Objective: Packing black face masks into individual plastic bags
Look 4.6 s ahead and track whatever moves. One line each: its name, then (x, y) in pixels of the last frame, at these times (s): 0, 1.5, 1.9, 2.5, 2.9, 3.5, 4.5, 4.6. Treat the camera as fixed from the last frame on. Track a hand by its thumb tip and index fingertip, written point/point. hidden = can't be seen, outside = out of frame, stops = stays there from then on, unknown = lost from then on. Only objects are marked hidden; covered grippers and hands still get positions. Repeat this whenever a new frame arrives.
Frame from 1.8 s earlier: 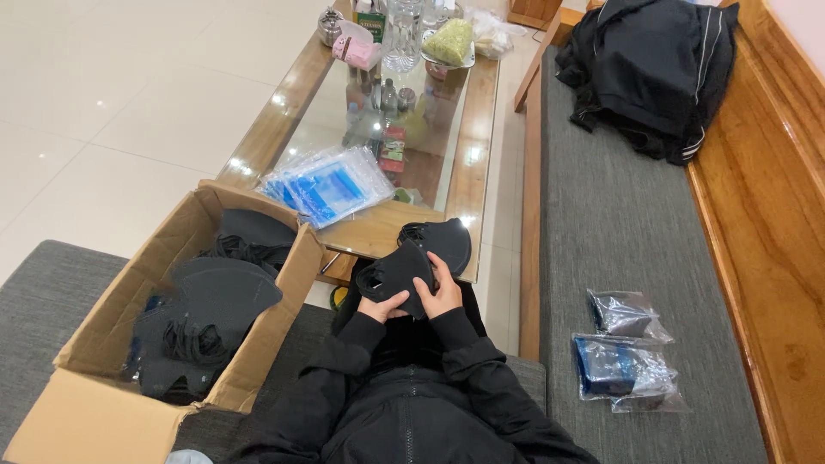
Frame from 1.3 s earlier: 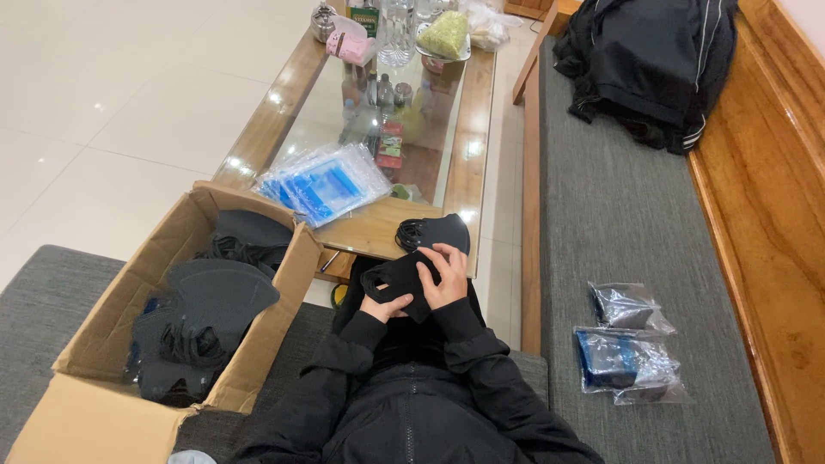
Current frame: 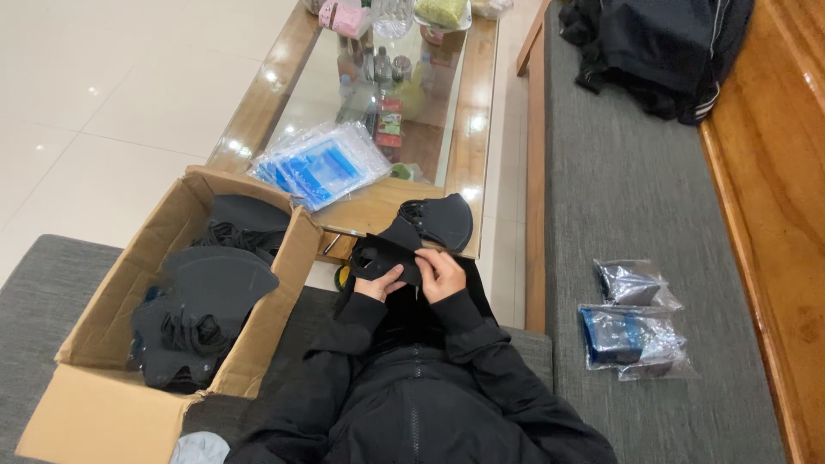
stack of black face masks: (389, 250) (389, 253) (392, 256) (401, 251) (404, 261) (391, 257) (389, 250) (388, 250)
black face mask: (391, 259) (437, 216) (434, 218) (438, 219) (438, 219) (438, 219) hidden hidden
left hand: (406, 262)/(387, 253) (402, 262)/(380, 249) (405, 267)/(385, 253) (419, 267)/(403, 254) (422, 279)/(412, 267) (415, 266)/(402, 257) (398, 257)/(387, 257) (398, 259)/(387, 260)
right hand: (416, 257)/(415, 252) (436, 241)/(445, 220) (436, 242)/(444, 221) (427, 256)/(435, 225) (424, 249)/(426, 225) (414, 256)/(417, 251) (454, 232)/(457, 232) (455, 233)/(459, 232)

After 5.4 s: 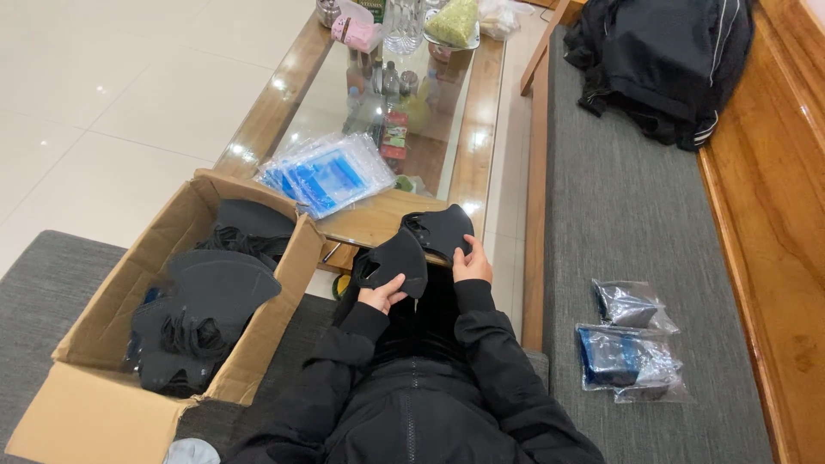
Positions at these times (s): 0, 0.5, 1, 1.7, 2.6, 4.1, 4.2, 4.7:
stack of black face masks: (394, 264) (397, 263) (401, 263) (406, 277) (392, 260) (396, 261) stops
left hand: (405, 270)/(389, 266) (408, 270)/(396, 265) (415, 276)/(403, 267) (420, 289)/(412, 276) (407, 272)/(396, 265) (407, 275)/(395, 273) (406, 273)/(394, 272) (412, 274)/(400, 274)
right hand: (460, 249)/(466, 237) (421, 261)/(430, 248) (419, 271)/(430, 248) (427, 256)/(428, 246) (415, 275)/(415, 269) (458, 251)/(466, 239) (459, 252)/(466, 239) (432, 256)/(444, 242)

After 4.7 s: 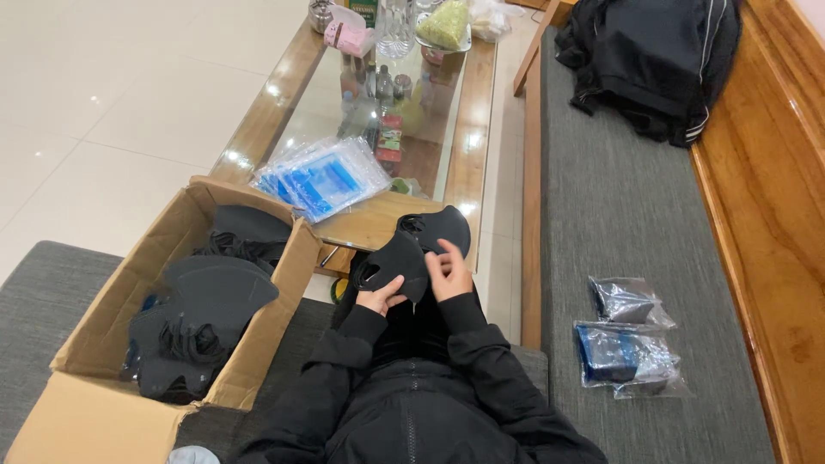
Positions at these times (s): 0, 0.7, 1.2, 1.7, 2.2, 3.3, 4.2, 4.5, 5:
black face mask: hidden hidden hidden hidden hidden (412, 244) (439, 232) stops
left hand: (409, 273)/(397, 273) (415, 284)/(407, 274) (417, 290)/(409, 278) (417, 290)/(409, 279) (406, 278)/(399, 271) (403, 277)/(390, 275) (400, 275)/(383, 260) (404, 275)/(391, 262) (409, 280)/(400, 273)
right hand: (428, 254)/(439, 241) (422, 263)/(432, 238) (424, 261)/(423, 240) (415, 261)/(425, 269) (412, 274)/(416, 267) (438, 256)/(439, 254) (454, 254)/(469, 241) (442, 251)/(450, 246) (422, 268)/(426, 251)

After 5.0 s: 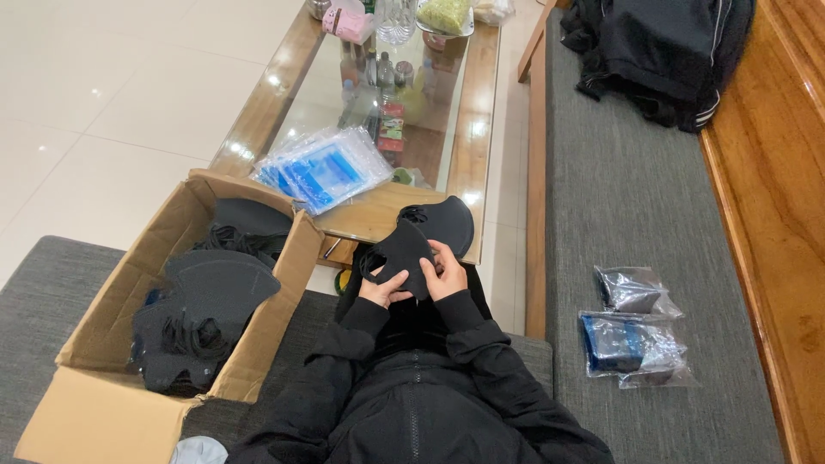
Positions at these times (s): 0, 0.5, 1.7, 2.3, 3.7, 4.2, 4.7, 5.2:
stack of black face masks: (400, 256) (407, 270) (389, 261) (388, 254) (396, 255) (402, 259) (408, 269) (405, 274)
black face mask: hidden hidden (399, 246) (439, 220) stops
left hand: (411, 272)/(402, 264) (419, 283)/(411, 272) (407, 268)/(392, 261) (391, 264)/(373, 257) (400, 266)/(377, 256) (408, 273)/(400, 262) (417, 282)/(412, 274) (417, 285)/(413, 278)
right hand: (423, 259)/(428, 242) (428, 250)/(427, 239) (422, 256)/(421, 255) (454, 238)/(456, 236) (456, 236)/(476, 221) (420, 267)/(427, 242) (423, 256)/(428, 230) (424, 254)/(423, 233)

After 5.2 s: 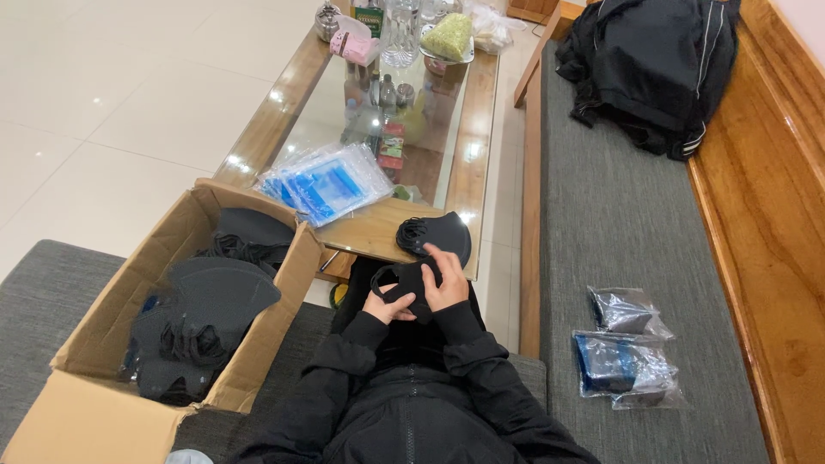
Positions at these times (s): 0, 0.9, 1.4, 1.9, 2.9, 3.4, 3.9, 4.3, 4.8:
stack of black face masks: (405, 285) (395, 271) (393, 268) (388, 265) (395, 267) (397, 268) (395, 269) (392, 266) (393, 263)
black face mask: hidden hidden (395, 260) (438, 235) stops
left hand: (415, 296)/(412, 290) (405, 279)/(399, 275) (405, 284)/(397, 277) (394, 278)/(386, 272) (401, 283)/(391, 271) (407, 284)/(399, 274) (405, 282)/(398, 276) (401, 278)/(394, 273) (402, 279)/(392, 270)
right hand: (424, 265)/(424, 245) (413, 275)/(418, 264) (416, 275)/(419, 269) (451, 250)/(456, 248) (452, 253)/(464, 238) (411, 274)/(416, 253) (417, 271)/(416, 250) (407, 277)/(410, 271) (409, 278)/(409, 271)

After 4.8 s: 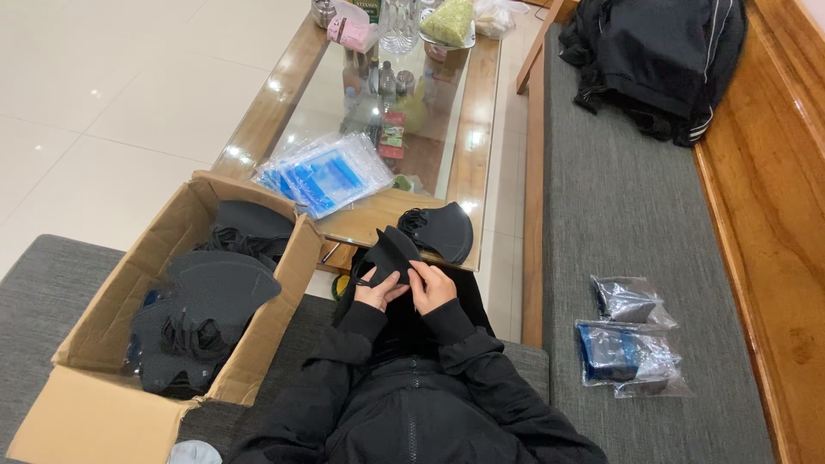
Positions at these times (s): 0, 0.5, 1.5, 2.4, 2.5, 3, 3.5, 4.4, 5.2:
stack of black face masks: (393, 254) (395, 247) (391, 256) (400, 258) (400, 257) (405, 257) (404, 250) (446, 218) (443, 215)
black face mask: hidden (392, 260) (444, 225) (443, 226) (443, 225) (446, 223) (448, 220) hidden hidden
left hand: (403, 270)/(393, 261) (408, 276)/(396, 262) (398, 275)/(387, 263) (408, 276)/(400, 266) (409, 275)/(401, 266) (412, 276)/(406, 272) (414, 272)/(408, 273) (417, 263)/(416, 259) (415, 261)/(417, 260)
right hand: (410, 269)/(409, 262) (413, 265)/(414, 261) (460, 243)/(469, 240) (458, 244)/(466, 232) (458, 243)/(466, 232) (462, 240)/(471, 229) (423, 257)/(421, 252) (460, 233)/(464, 229) (456, 230)/(480, 209)

